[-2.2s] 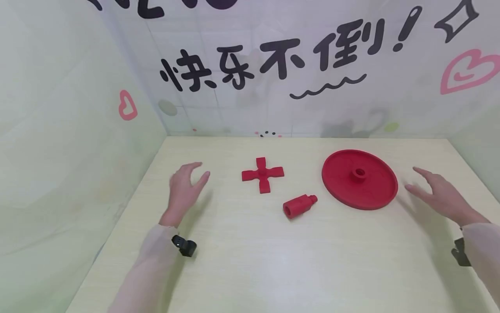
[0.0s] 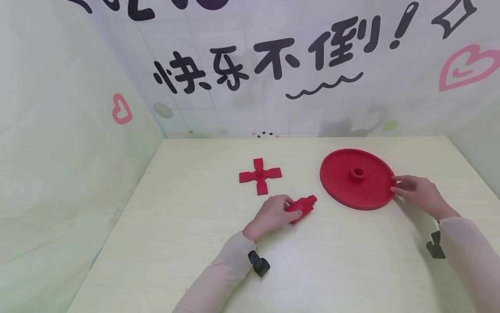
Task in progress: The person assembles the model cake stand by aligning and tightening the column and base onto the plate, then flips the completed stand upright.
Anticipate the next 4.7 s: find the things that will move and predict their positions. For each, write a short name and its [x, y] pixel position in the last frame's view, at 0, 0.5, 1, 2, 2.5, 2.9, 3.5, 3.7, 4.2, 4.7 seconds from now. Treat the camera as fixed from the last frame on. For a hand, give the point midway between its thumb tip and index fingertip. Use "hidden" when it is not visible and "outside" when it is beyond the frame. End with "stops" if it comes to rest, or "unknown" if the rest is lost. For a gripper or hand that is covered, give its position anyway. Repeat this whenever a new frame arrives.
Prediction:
red cylindrical column: [301, 208] [303, 197] [309, 178] [335, 157] [357, 158] [363, 159] [364, 163] stops
left hand: [289, 210] [290, 198] [299, 177] [331, 156] [352, 151] [359, 151] [360, 156] [361, 156] [362, 157] [361, 161]

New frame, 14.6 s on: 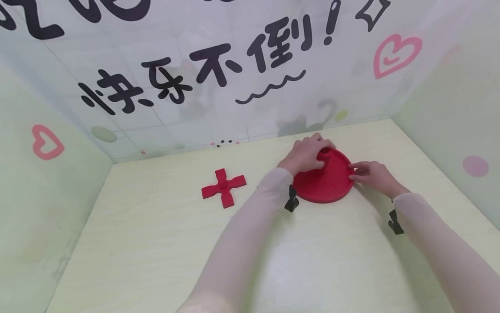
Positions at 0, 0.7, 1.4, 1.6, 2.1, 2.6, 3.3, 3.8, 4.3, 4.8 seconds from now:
left hand: [322, 156] [319, 151] [323, 150] [325, 148] [318, 146] [286, 153] [239, 163] [214, 174] [202, 188] [202, 192]

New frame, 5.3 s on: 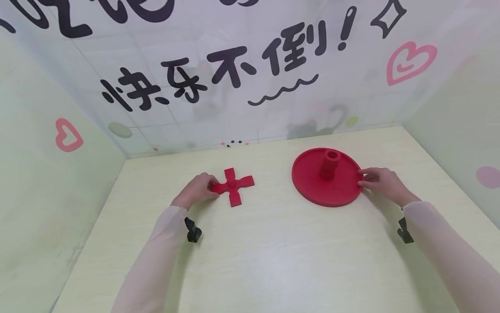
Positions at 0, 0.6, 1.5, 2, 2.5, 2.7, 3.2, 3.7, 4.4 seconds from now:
red cross-shaped base: [232, 185] [235, 182] [246, 174] [258, 170] [275, 163] [282, 160] [299, 147] [326, 140] [340, 145]
left hand: [212, 190] [214, 185] [230, 171] [244, 164] [265, 155] [274, 151] [295, 145] [322, 141] [338, 149]

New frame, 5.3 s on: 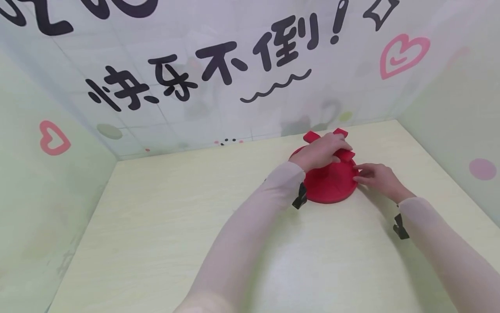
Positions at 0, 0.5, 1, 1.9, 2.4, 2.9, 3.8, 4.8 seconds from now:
left hand: [337, 159] [333, 151] [326, 151] [323, 157] [323, 151] [322, 152] [324, 154] [299, 161]

